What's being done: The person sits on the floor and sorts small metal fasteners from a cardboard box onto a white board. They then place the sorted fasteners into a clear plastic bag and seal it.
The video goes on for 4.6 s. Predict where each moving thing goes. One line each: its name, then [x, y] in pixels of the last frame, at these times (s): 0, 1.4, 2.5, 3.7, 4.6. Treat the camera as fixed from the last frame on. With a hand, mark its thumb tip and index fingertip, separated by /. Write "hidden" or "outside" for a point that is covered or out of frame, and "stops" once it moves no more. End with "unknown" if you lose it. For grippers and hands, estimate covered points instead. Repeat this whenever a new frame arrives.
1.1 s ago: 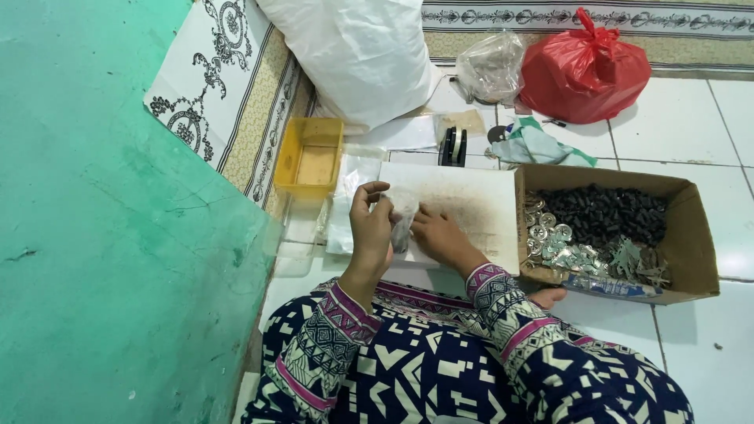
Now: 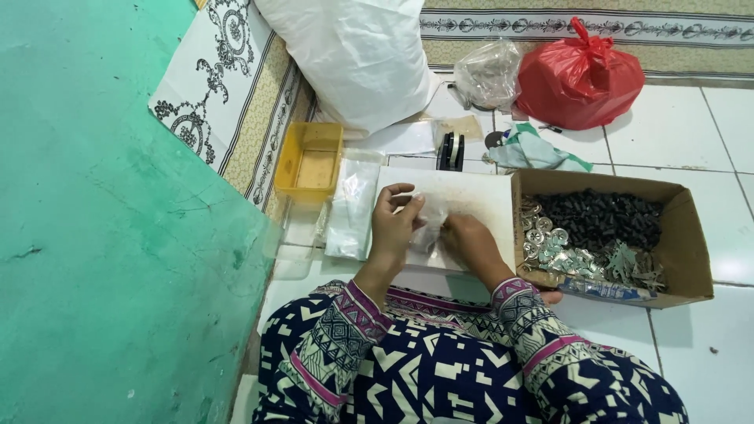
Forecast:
small clear plastic bag of metal fasteners: [426, 228] [441, 229] [441, 226] [438, 229] [445, 238]
left hand: [421, 197]/[411, 189] [444, 274]/[432, 240] [431, 199]/[426, 197] [434, 218]/[424, 191] [436, 227]/[444, 215]
right hand: [444, 234]/[444, 224] [457, 198]/[440, 152] [457, 198]/[480, 173] [446, 210]/[467, 174] [449, 221]/[447, 192]

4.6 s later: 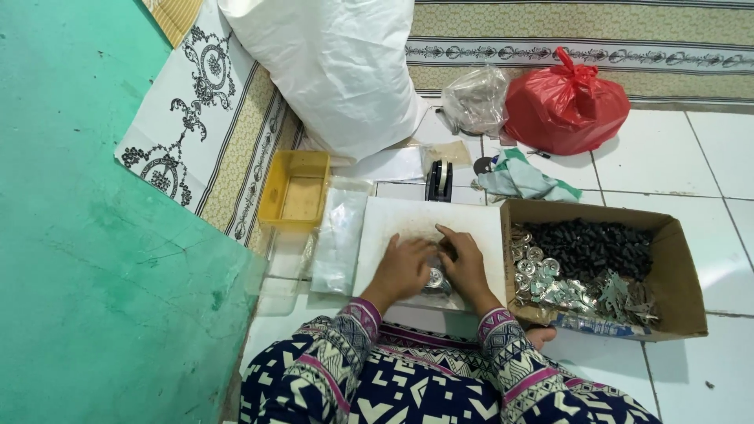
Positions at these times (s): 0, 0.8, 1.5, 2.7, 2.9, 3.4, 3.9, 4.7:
black tape dispenser: [439, 181] [439, 181] [439, 181] [436, 178] [437, 179] [436, 177] [435, 165] [440, 173]
right hand: [440, 256]/[438, 227] [434, 272]/[435, 260] [436, 206]/[452, 182] [437, 199]/[463, 174] [438, 203]/[458, 182] [428, 202]/[473, 169] [425, 195]/[465, 149] [449, 178]/[483, 167]

